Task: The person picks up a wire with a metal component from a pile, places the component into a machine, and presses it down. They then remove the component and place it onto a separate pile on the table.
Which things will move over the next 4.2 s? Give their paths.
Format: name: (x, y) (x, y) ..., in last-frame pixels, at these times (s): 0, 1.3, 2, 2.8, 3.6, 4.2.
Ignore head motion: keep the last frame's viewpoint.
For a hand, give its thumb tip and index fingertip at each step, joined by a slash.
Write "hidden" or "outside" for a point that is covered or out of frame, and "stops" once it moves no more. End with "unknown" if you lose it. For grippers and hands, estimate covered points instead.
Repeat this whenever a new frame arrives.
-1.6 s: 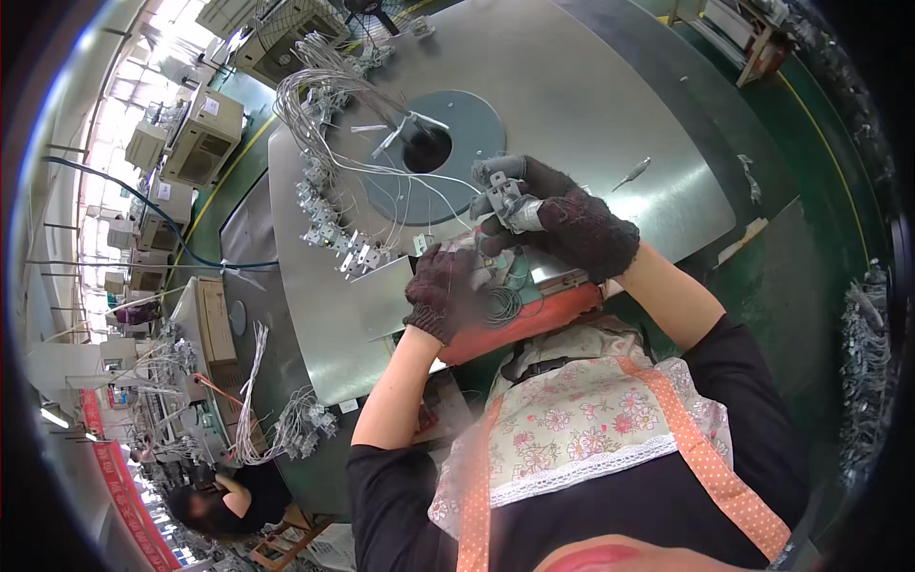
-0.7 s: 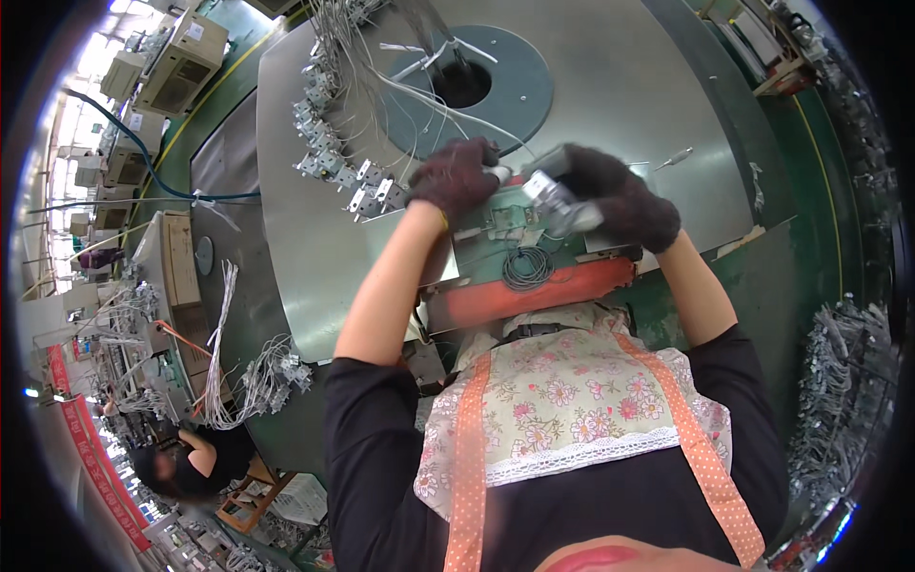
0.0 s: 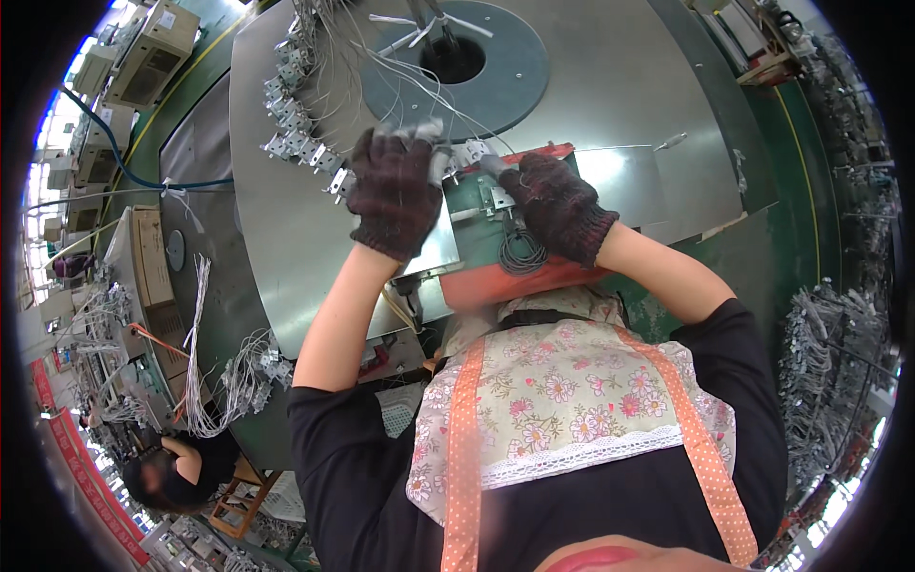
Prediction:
bundle of wires with metal components: hidden outside outside (627, 49) outside outside
metal component with wire: (503, 194) (517, 190) (504, 193) (500, 196) (502, 199) (525, 171)
left hand: (447, 156)/(437, 126) (521, 207)/(519, 176) (510, 213)/(502, 193) (511, 215)/(501, 176) (515, 211)/(499, 172) (535, 166)/(514, 140)
right hand: (522, 207)/(497, 173) outside outside outside (621, 131)/(616, 107) (635, 131)/(637, 106)

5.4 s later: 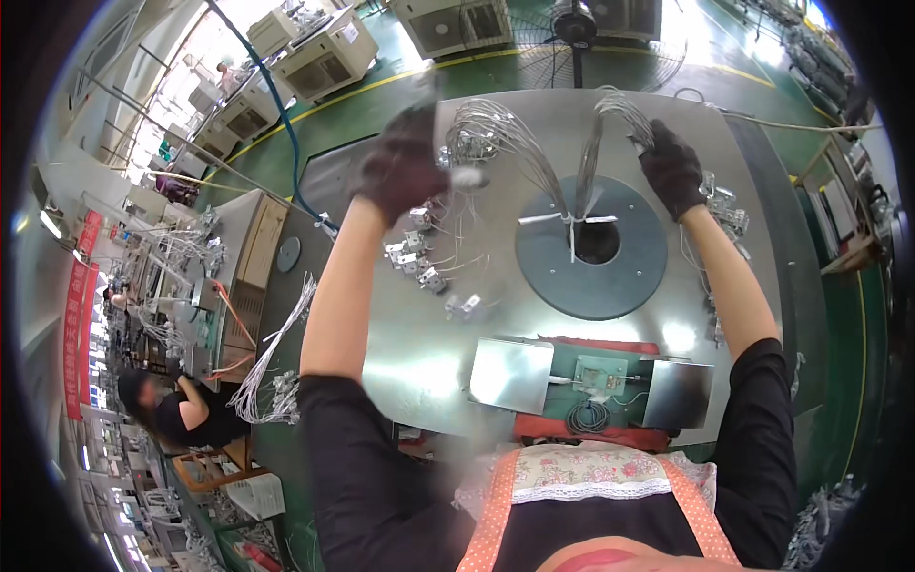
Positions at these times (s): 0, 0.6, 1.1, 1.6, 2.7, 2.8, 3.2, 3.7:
bundle of wires with metal components: (450, 164) (459, 181) (483, 191) (377, 189) (229, 540) (231, 536) (284, 440) (270, 415)
bundle of wires with metal components: (665, 157) (686, 176) (717, 221) (704, 188) (688, 154) (698, 151) (705, 168) (664, 180)
left hand: (485, 175)/(445, 88) (463, 185)/(495, 137) (452, 170)/(470, 128) (308, 107)/(312, 88) (178, 519)/(172, 512) (194, 512)/(185, 508) (261, 435)/(252, 439) (245, 445)/(221, 422)
right hand: (645, 148)/(650, 125) (648, 146)/(659, 120) (658, 156)/(662, 151) (672, 142)/(675, 136) (679, 114)/(681, 104) (682, 114)/(684, 107) (705, 131)/(700, 116) (576, 134)/(596, 108)

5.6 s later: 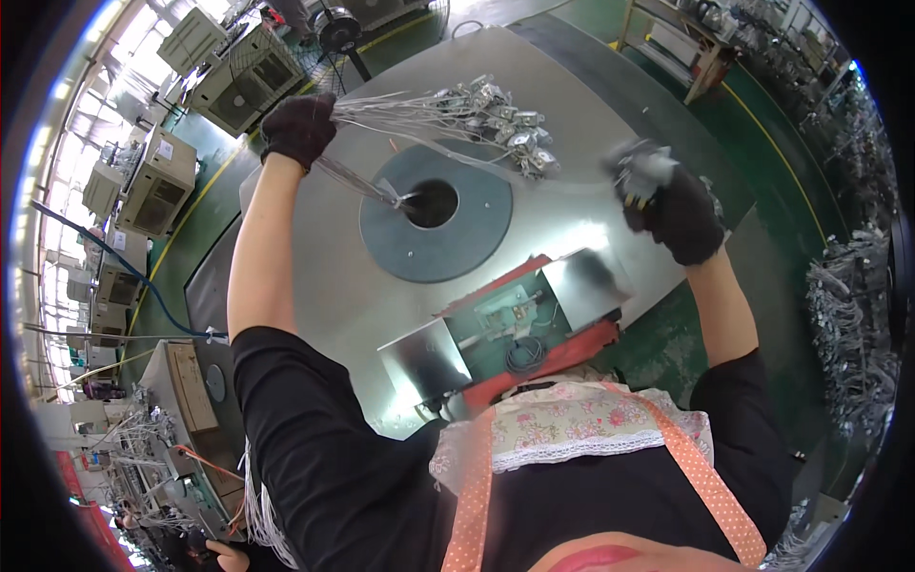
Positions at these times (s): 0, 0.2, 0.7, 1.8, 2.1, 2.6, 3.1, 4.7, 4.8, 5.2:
metal component with wire: (639, 174) (611, 238) (514, 348) (519, 266) (522, 275) (527, 277) (528, 277) (499, 309) stops
metal component with wire: hidden hidden hidden hidden hidden hidden hidden (548, 174) (547, 175) (610, 211)
left hand: (323, 120)/(330, 101) (317, 120)/(323, 101) (332, 116)/(328, 93) (350, 143)/(356, 90) (413, 273)/(389, 229) (417, 306)/(401, 289) (417, 304)/(404, 291) (514, 324)/(491, 295) stops
right hand: (651, 161)/(629, 144) (606, 274)/(572, 211) (530, 348)/(486, 298) (512, 252)/(485, 249) (542, 284)/(485, 240) (530, 297)/(494, 248) (538, 296)/(519, 261) (553, 172)/(549, 147) (554, 179)/(546, 154) (612, 204)/(587, 190)

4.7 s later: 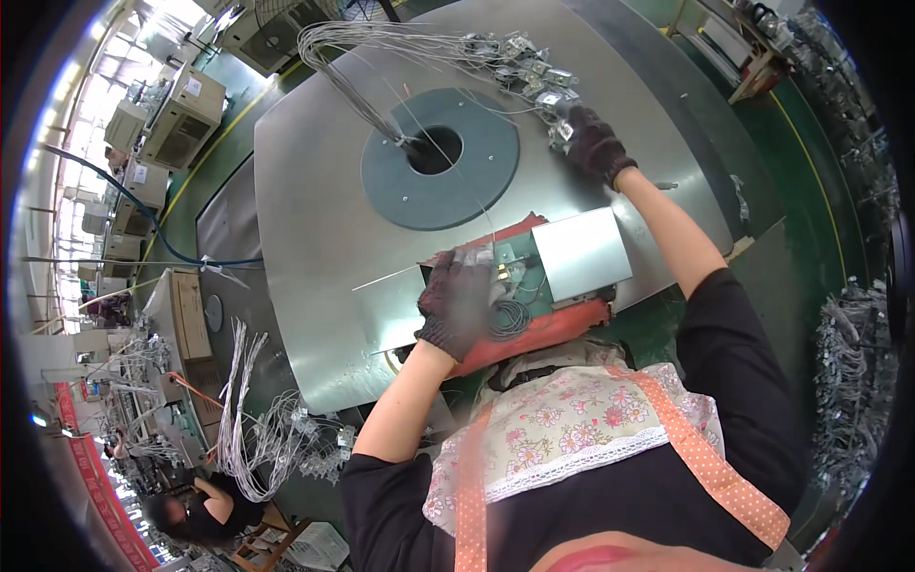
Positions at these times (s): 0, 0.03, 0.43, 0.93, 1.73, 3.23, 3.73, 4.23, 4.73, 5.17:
metal component with wire: (486, 267) (485, 267) (479, 269) (476, 268) (474, 261) (431, 234) (397, 251) (367, 266) stops
metal component with wire: (562, 134) (561, 136) (617, 177) (611, 222) (559, 211) (507, 268) (484, 272) (496, 267) (495, 265) (480, 269)
metal component with wire: hidden hidden hidden hidden hidden hidden hidden hidden (568, 124) (564, 163)
left hand: (501, 286)/(482, 252) (499, 287)/(480, 253) (496, 288)/(479, 252) (487, 284)/(475, 247) (485, 281)/(474, 246) (445, 245)/(437, 219) (394, 228)/(384, 207) (497, 284)/(491, 268) (495, 274)/(492, 255) (490, 285)/(480, 257)
right hand: (568, 133)/(566, 107) (567, 140)/(562, 113) (620, 169)/(595, 150) (638, 213)/(573, 179) (577, 236)/(526, 179) (523, 284)/(499, 251) (505, 273)/(488, 258) (492, 286)/(472, 252) (563, 139)/(568, 109) (568, 164)/(564, 152)

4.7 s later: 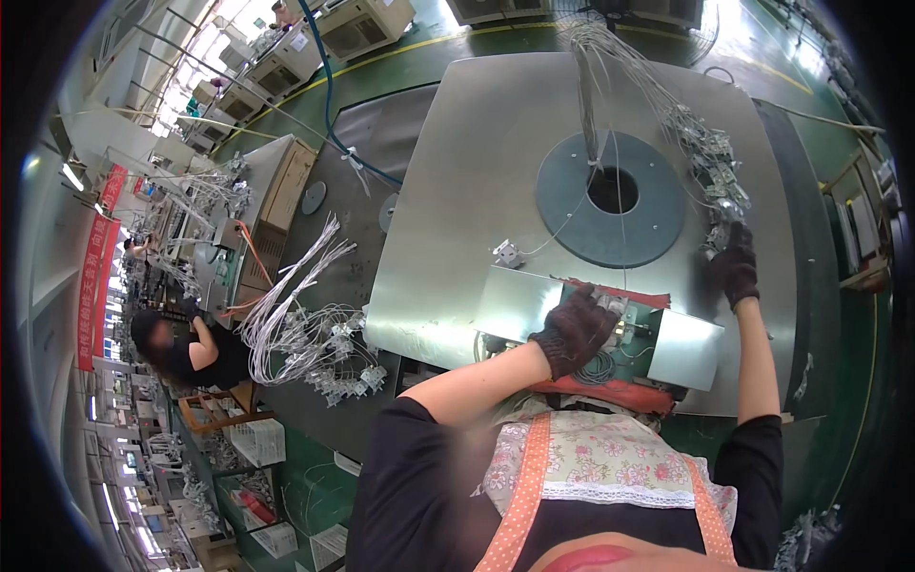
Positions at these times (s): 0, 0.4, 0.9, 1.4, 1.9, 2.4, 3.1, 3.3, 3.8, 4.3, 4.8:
metal component with wire: (612, 317) (596, 313) (598, 312) (599, 307) (597, 313) (595, 311) (601, 307) (594, 306) (597, 307) (610, 326) (572, 297)
metal component with wire: (719, 236) (700, 266) (753, 305) (725, 295) (772, 300) (738, 310) (685, 307) (692, 328) (679, 318) (702, 320) (599, 317)
left hand: (608, 325)/(612, 308) (596, 330)/(601, 303) (596, 334)/(601, 298) (598, 326)/(605, 291) (600, 332)/(603, 301) (589, 321)/(598, 296) (598, 327)/(607, 297) (595, 328)/(609, 311) (599, 332)/(605, 300) (612, 332)/(617, 301) (534, 244)/(532, 228)
right hand: (709, 246)/(726, 224) (703, 269)/(704, 257) (767, 310)/(759, 281) (741, 287)/(713, 280) (747, 307)/(788, 273) (740, 306)/(732, 288) (703, 303)/(673, 270) (708, 360)/(682, 277) (677, 341)/(671, 274) (698, 347)/(696, 298) (614, 332)/(606, 312)

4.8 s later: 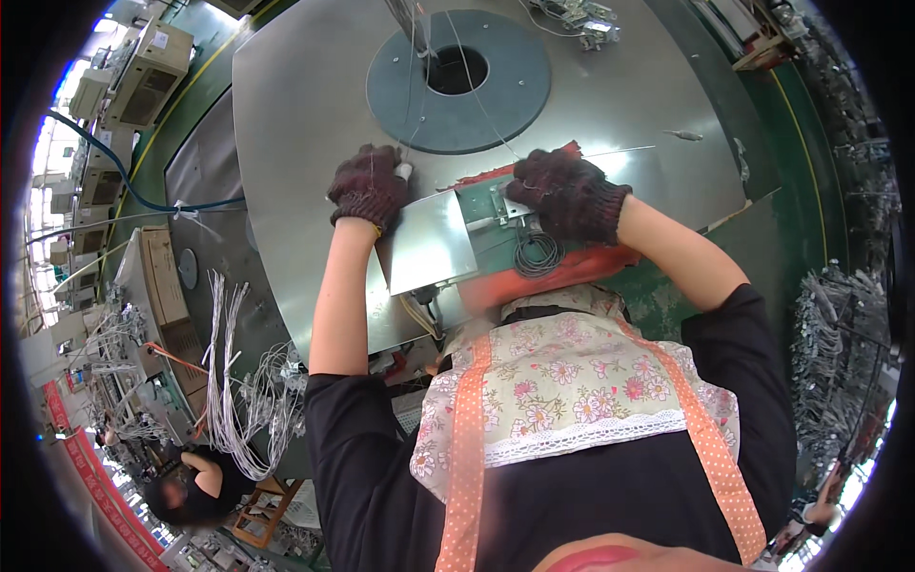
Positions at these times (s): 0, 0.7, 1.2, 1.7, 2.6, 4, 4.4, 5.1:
metal component with wire: (463, 201) (377, 198) (377, 198) (377, 198) (377, 198) (377, 198) (377, 198) hidden
metal component with wire: (515, 204) (492, 199) (476, 195) (478, 197) (508, 197) (514, 197) (521, 200) hidden
metal component with wire: hidden hidden (561, 17) (617, 99) (598, 142) (618, 163) (642, 146) (513, 206)
left hand: (403, 169)/(393, 155) (520, 235)/(514, 198) (512, 241)/(491, 187) (510, 217)/(483, 202) (520, 216)/(509, 179) (531, 221)/(515, 186) (533, 218)/(522, 180) (402, 178)/(391, 160)
right hand: (539, 210)/(519, 195) (527, 235)/(502, 198) (543, 55)/(539, 38) (615, 109)/(602, 101) (611, 135)/(568, 124) (610, 196)/(590, 147) (641, 165)/(607, 136) (543, 211)/(522, 197)

